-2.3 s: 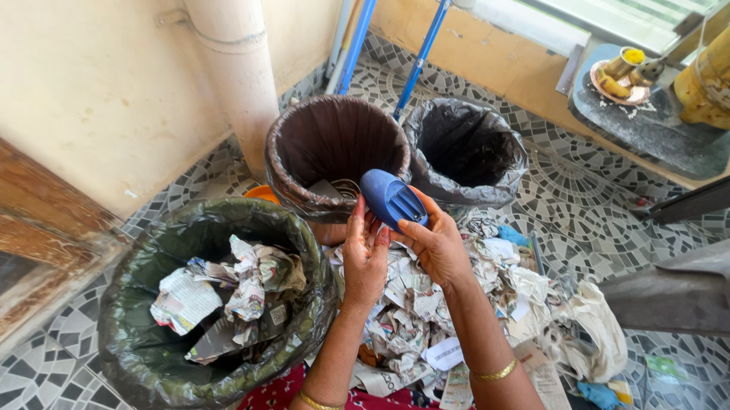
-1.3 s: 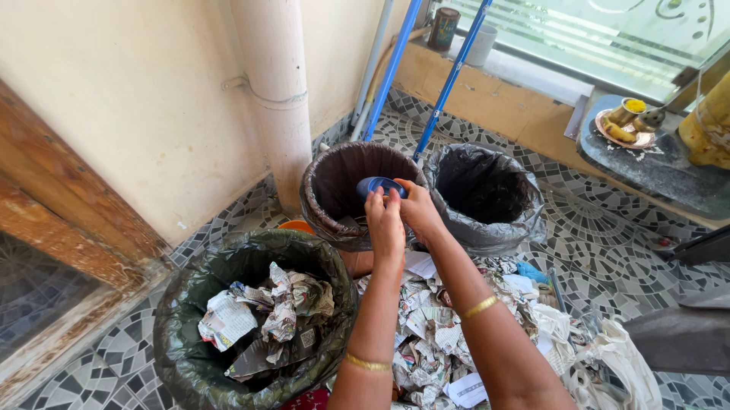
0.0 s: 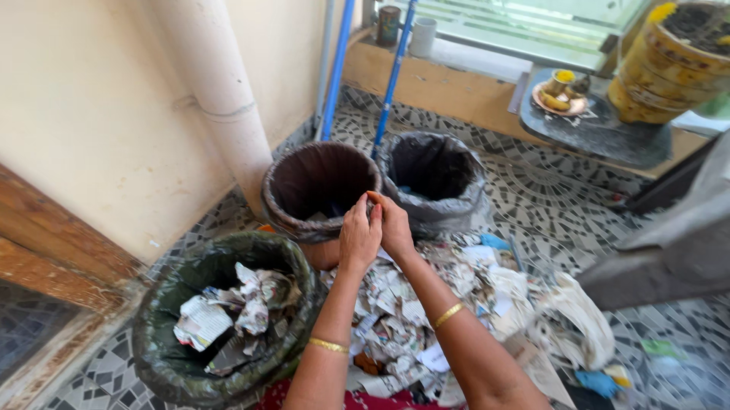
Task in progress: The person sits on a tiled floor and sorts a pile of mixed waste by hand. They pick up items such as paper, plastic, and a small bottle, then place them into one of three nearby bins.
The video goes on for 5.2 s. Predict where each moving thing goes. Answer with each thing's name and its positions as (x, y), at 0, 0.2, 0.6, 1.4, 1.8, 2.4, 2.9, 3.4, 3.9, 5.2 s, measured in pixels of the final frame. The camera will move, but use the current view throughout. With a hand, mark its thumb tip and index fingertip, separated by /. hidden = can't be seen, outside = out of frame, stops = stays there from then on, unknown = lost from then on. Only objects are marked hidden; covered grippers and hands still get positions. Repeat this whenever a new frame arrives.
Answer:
brown and cream paper tag: (529, 367) (529, 367) (529, 367) (514, 355) (529, 373) stops
left hand: (378, 205)/(364, 194) (400, 256)/(399, 243) (466, 349)/(465, 329) (492, 354)/(495, 340) (504, 354)/(505, 346) (424, 317)/(427, 296) (400, 314)/(379, 266) (404, 319)/(383, 270) (403, 282)/(366, 241) (417, 312)/(382, 269)
right hand: (375, 205)/(371, 191) (404, 258)/(403, 239) (466, 348)/(466, 324) (516, 352)/(517, 338) (564, 359)/(565, 351) (533, 339)/(536, 324) (442, 303)/(458, 270) (429, 313)/(440, 280) (429, 316)/(439, 282) (422, 316)/(432, 280)

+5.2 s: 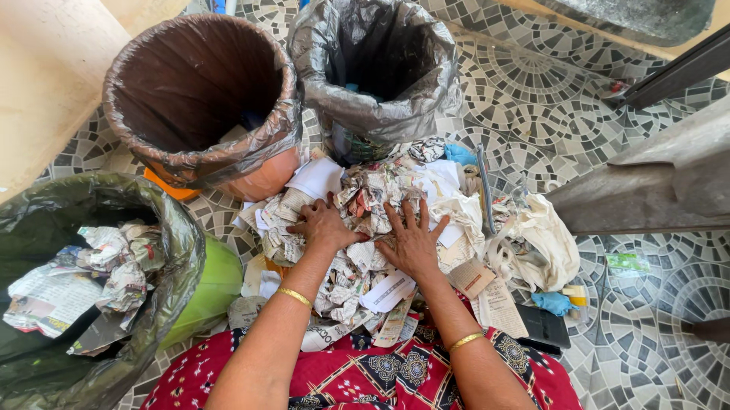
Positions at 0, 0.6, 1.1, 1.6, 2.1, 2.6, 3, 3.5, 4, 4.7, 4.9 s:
white printed paper slip: (388, 292) (388, 292) (388, 292) (388, 292) (388, 292) (388, 292) (384, 286) (363, 273) (233, 271) (157, 297) (157, 297)
left hand: (370, 242)/(327, 195) (368, 238)/(327, 192) (355, 238)/(322, 197) (328, 303)/(294, 270) (312, 308)/(295, 290) (351, 289)/(348, 273) (351, 287)/(351, 271) (329, 293)/(330, 277) (131, 338)/(125, 316) (59, 340)/(44, 320) (116, 320)/(107, 295)
right hand: (377, 245)/(387, 204) (380, 240)/(388, 201) (401, 251)/(408, 215) (393, 336)/(399, 294) (393, 314)/(391, 294) (392, 310)/(387, 291) (384, 295)/(390, 284) (373, 274)/(370, 264) (238, 266)/(233, 253) (121, 288)/(107, 253) (149, 294)/(133, 265)

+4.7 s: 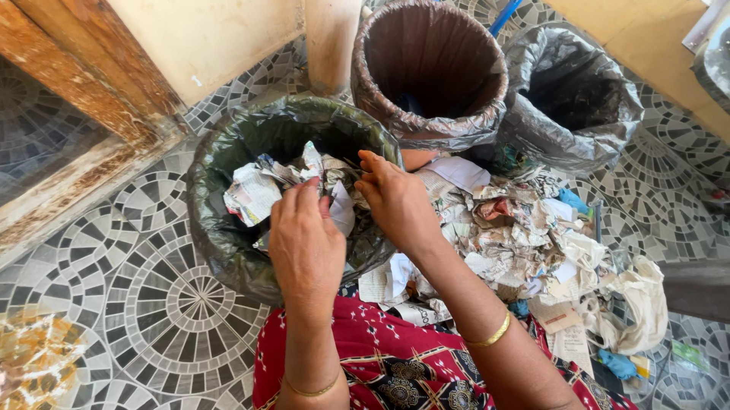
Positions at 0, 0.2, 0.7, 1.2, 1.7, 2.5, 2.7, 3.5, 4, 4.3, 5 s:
dark smartphone: (614, 369) (614, 369) (614, 369) (614, 369) (614, 369) (574, 351) (594, 352) (537, 275) (525, 243) (523, 222) (489, 110)
left hand: (323, 202)/(314, 181) (375, 204)/(376, 181) (484, 229)/(487, 225) (507, 282)/(516, 269) (542, 318)/(555, 308) (565, 350)/(572, 347) (570, 350)/(574, 347) (506, 282)/(511, 274) (503, 264)/(505, 249) (503, 247)/(503, 231) (488, 155)/(463, 114)
right hand: (360, 183)/(362, 150) (388, 196)/(387, 167) (474, 241)/(475, 220) (508, 281)/(509, 263) (557, 319)/(559, 300) (593, 368)/(592, 370) (615, 364)/(614, 363) (557, 306)/(552, 295) (524, 277)/(516, 265) (527, 258)/(519, 245) (505, 142)/(493, 133)

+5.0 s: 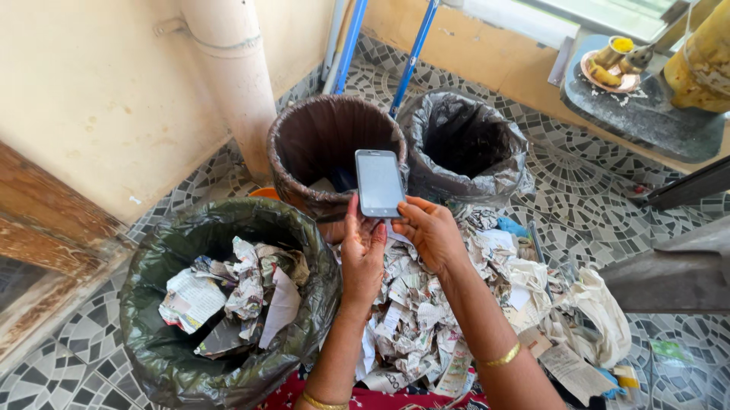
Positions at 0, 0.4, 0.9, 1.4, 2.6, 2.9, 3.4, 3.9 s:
dark smartphone: (380, 183) (359, 184) (364, 183) hidden hidden hidden hidden hidden
crumpled blue glove: (609, 383) (609, 383) (609, 383) (609, 383) (609, 383) (597, 375) (582, 366) hidden
left hand: (385, 224)/(358, 192) (368, 233)/(347, 198) (375, 238)/(363, 205) (436, 279)/(439, 270) (444, 313)/(446, 304) (461, 326)/(466, 318) stops
right hand: (405, 204)/(396, 197) (372, 168)/(369, 169) (378, 192)/(372, 187) (445, 283)/(441, 269) (484, 315)/(484, 305) (561, 339)/(559, 336) (575, 374)/(582, 367) (542, 358)/(546, 356)

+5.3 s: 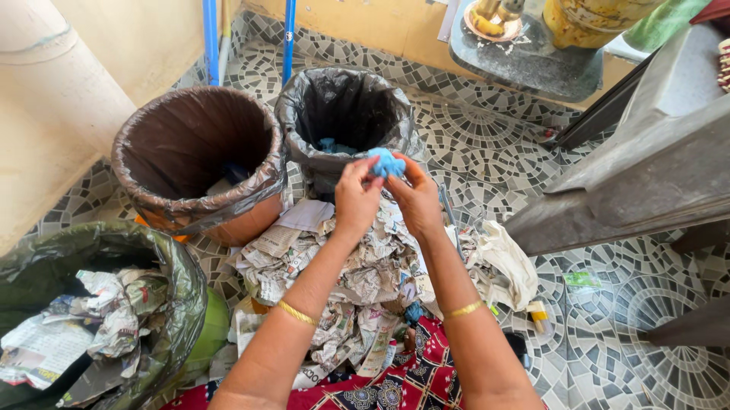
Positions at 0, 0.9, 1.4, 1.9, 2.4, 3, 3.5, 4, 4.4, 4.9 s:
crumpled white paper scrap: (289, 339) (289, 339) (289, 339) (289, 339) (289, 339) (289, 339) (289, 339) (289, 339) (273, 347) (284, 310)
dark bin with black liner: (347, 125) (345, 125) (347, 131) (345, 129) (342, 120) (338, 129) (328, 144) stops
left hand: (380, 179)/(377, 156) (345, 174)/(339, 157) (341, 186)/(342, 186) (308, 160)/(312, 159) (311, 167)/(311, 160) (310, 201)/(315, 190) (271, 269)/(273, 258) (305, 302)/(293, 302) (278, 324)/(286, 318) (280, 295)/(282, 286)
right hand: (391, 178)/(393, 157) (379, 175)/(381, 152) (390, 176)/(392, 175) (390, 170)/(391, 166) (382, 159)/(378, 160) (356, 159)/(360, 162) (400, 239)/(397, 232) (343, 307)/(345, 299) (336, 311)/(335, 300) (313, 317)/(309, 311)

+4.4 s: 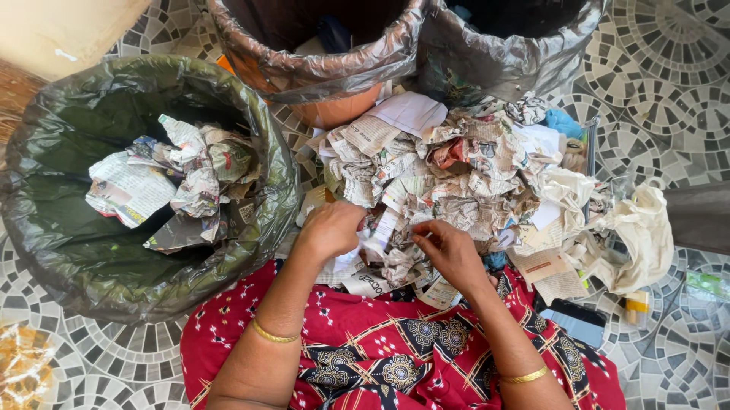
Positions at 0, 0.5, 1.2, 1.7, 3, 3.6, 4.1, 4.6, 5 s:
crumpled white paper scrap: (346, 257) (368, 237) (91, 214) (151, 222) (218, 173) stops
narrow white paper strip: (384, 228) (384, 228) (384, 228) (384, 228) (384, 228) (384, 228) (389, 226) (396, 226) (398, 242)
left hand: (348, 230)/(356, 226) (373, 209)/(378, 200) (164, 213)/(148, 189) (177, 219)/(121, 179) (326, 230)/(331, 209) (384, 231)/(381, 227) (374, 240)/(370, 233) (381, 243)/(379, 235) (385, 252)/(384, 239)
right hand: (414, 239)/(413, 226) (394, 240)/(388, 231) (233, 204)/(228, 143) (211, 230)/(209, 217) (347, 209)/(339, 193) (435, 239)/(431, 227) (413, 248)/(410, 235) (414, 245)/(417, 209) (407, 250)/(410, 211)

